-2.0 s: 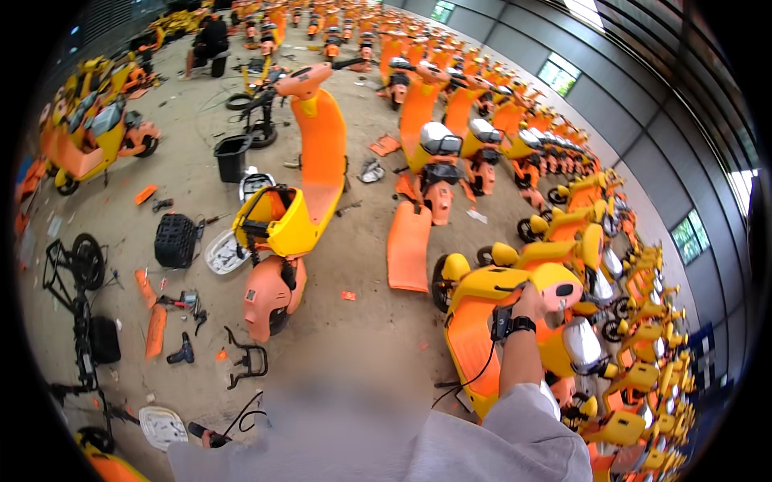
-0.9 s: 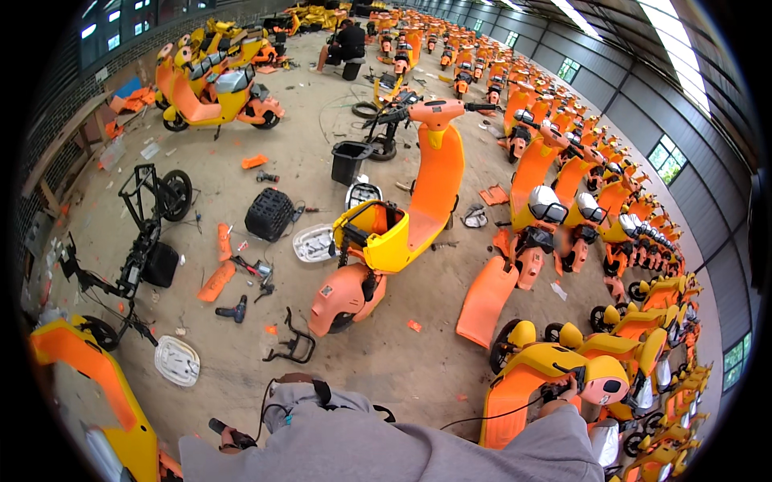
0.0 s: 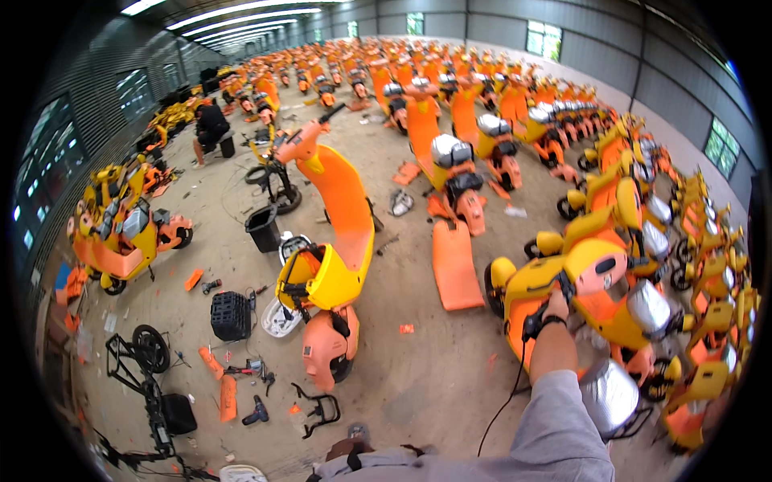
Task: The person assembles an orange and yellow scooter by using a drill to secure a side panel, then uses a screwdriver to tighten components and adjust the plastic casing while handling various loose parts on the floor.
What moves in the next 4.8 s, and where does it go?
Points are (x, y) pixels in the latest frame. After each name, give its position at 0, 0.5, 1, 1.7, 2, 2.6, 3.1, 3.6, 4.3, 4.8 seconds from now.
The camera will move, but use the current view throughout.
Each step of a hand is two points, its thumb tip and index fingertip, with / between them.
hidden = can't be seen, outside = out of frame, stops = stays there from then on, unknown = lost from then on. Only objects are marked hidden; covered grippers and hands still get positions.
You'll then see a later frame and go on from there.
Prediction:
blue and black cordless drill: (308, 472) (315, 443) (311, 411) (330, 433) (355, 424) (356, 344) (395, 344) (383, 344) (381, 345) (380, 350)
left hand: (331, 440)/(326, 443) (319, 456)/(309, 457) (308, 425)/(303, 427) (339, 438)/(337, 449) (365, 430)/(360, 440) (364, 358)/(345, 353) (315, 287)/(307, 277) (315, 280)/(304, 271) (314, 278)/(305, 271) (309, 276)/(299, 270)
right hand: (554, 290)/(551, 295) (562, 292)/(563, 299) (435, 243)/(438, 237) (416, 155)/(409, 156) (403, 151)/(394, 152) (357, 347)/(354, 360) (392, 345)/(385, 354) (380, 347)/(375, 352) (381, 349)/(375, 353) (375, 356)/(371, 358)

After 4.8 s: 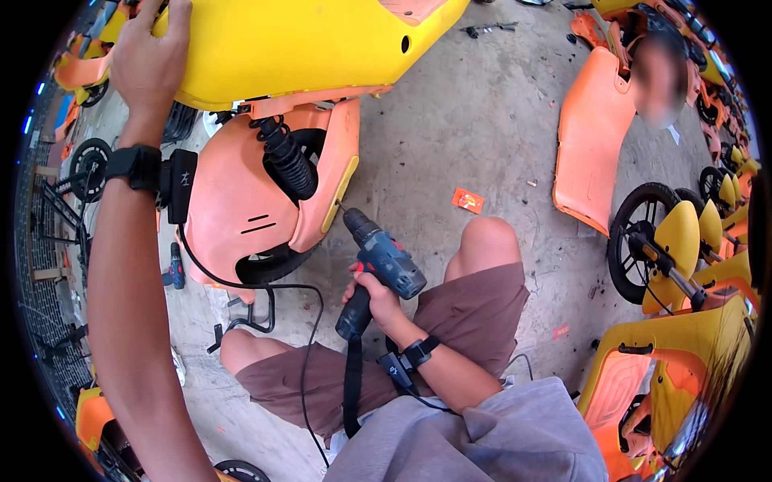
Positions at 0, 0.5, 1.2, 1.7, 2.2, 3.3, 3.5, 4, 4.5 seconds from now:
blue and black cordless drill: (380, 255) (379, 257) (395, 243) (395, 243) (394, 240) (398, 239) (399, 238) (396, 240) (400, 234)
left hand: (177, 4)/outside outside outside outside outside stops
right hand: (358, 272)/(351, 268) (357, 274)/(352, 266) (379, 259)/(372, 262) (377, 258)/(367, 258) (383, 253)/(375, 256) (385, 252)/(380, 257) (386, 253)/(382, 257) (380, 255)/(370, 259) (389, 251)/(385, 257)

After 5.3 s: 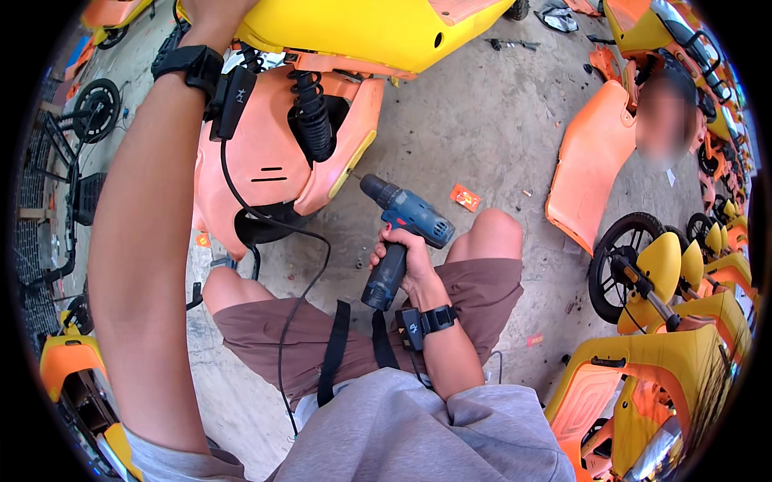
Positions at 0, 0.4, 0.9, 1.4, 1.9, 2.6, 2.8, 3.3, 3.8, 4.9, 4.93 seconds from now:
blue and black cordless drill: (407, 214) (402, 216) (405, 220) (405, 224) (408, 227) (394, 248) stops
left hand: outside outside (300, 211)/(284, 208) (327, 205)/(314, 204) (338, 203)/(324, 208) (340, 205)/(328, 210) (340, 207)/(329, 213) (347, 203)/(338, 205) (339, 197)/(333, 200) (296, 182)/(304, 194) (294, 182)/(303, 194)
right hand: (388, 231)/(384, 234) (386, 232)/(383, 236) (394, 230)/(383, 229) (396, 237)/(385, 234) (396, 234)/(404, 232) (400, 268)/(414, 251) (397, 268)/(409, 251) (361, 135)/(373, 139) (361, 144)/(376, 143) (378, 160)/(380, 166) (376, 159)/(378, 166)

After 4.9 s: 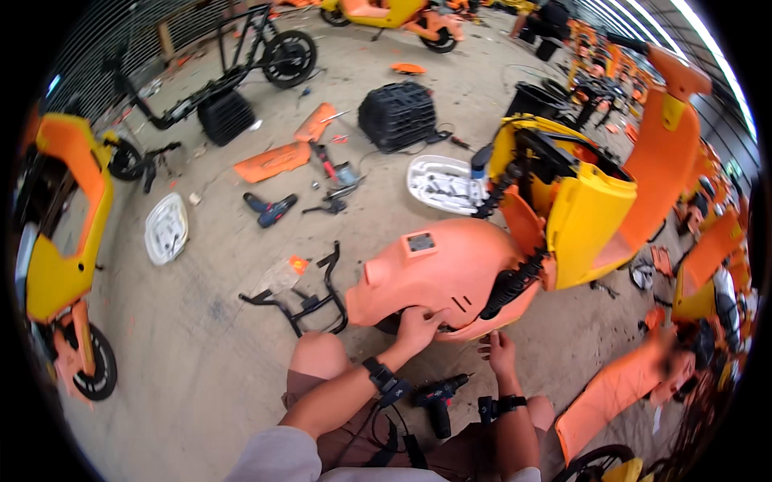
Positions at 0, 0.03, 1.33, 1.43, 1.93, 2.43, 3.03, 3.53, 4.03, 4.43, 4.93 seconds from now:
right hand: (491, 328)/(485, 331) (491, 327)/(484, 331) (487, 337)/(490, 332) (487, 336)/(490, 330) (486, 335)/(489, 331) (487, 335)/(488, 333) (490, 334)/(489, 333) (490, 334)/(489, 332) (489, 337)/(486, 336) (439, 378)/(435, 376) (415, 392)/(414, 387)

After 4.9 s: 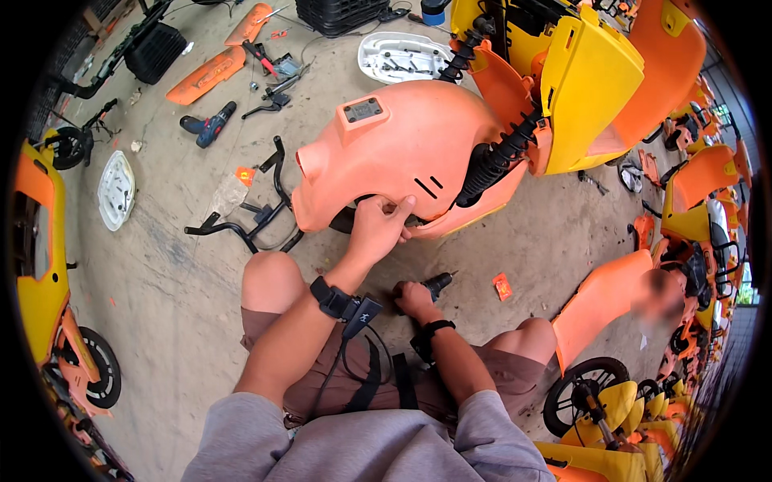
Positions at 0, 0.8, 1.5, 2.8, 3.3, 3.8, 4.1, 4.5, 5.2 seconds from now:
blue and black cordless drill: (428, 289) (431, 290) (413, 304) stops
right hand: (397, 299)/(396, 293) (392, 302)/(394, 296) (434, 272)/(431, 261) unknown

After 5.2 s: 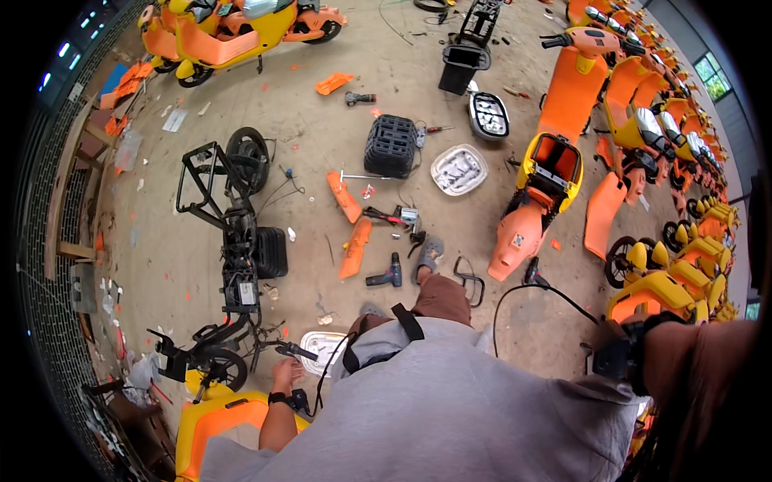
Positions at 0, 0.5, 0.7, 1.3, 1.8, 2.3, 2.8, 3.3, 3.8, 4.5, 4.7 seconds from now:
small metal bolt: hidden hidden hidden (460, 207) (458, 204) (456, 186) (464, 185) (470, 184) (471, 189) (454, 188) hidden
left hand: (293, 358)/(297, 360) (317, 333)/(320, 336) (355, 306)/(356, 309) (413, 162)/(406, 156) (407, 147)/(401, 131) stops
right hand: (716, 382)/(726, 340) (652, 41)/(640, 26) (515, 58)/(508, 60) (461, 202)/(458, 205) (460, 200)/(460, 203) (456, 185)/(459, 186) (466, 184)/(467, 186) (469, 183)/(471, 188) (472, 186)/(473, 188) (457, 188)/(455, 189) (458, 170)/(455, 170)

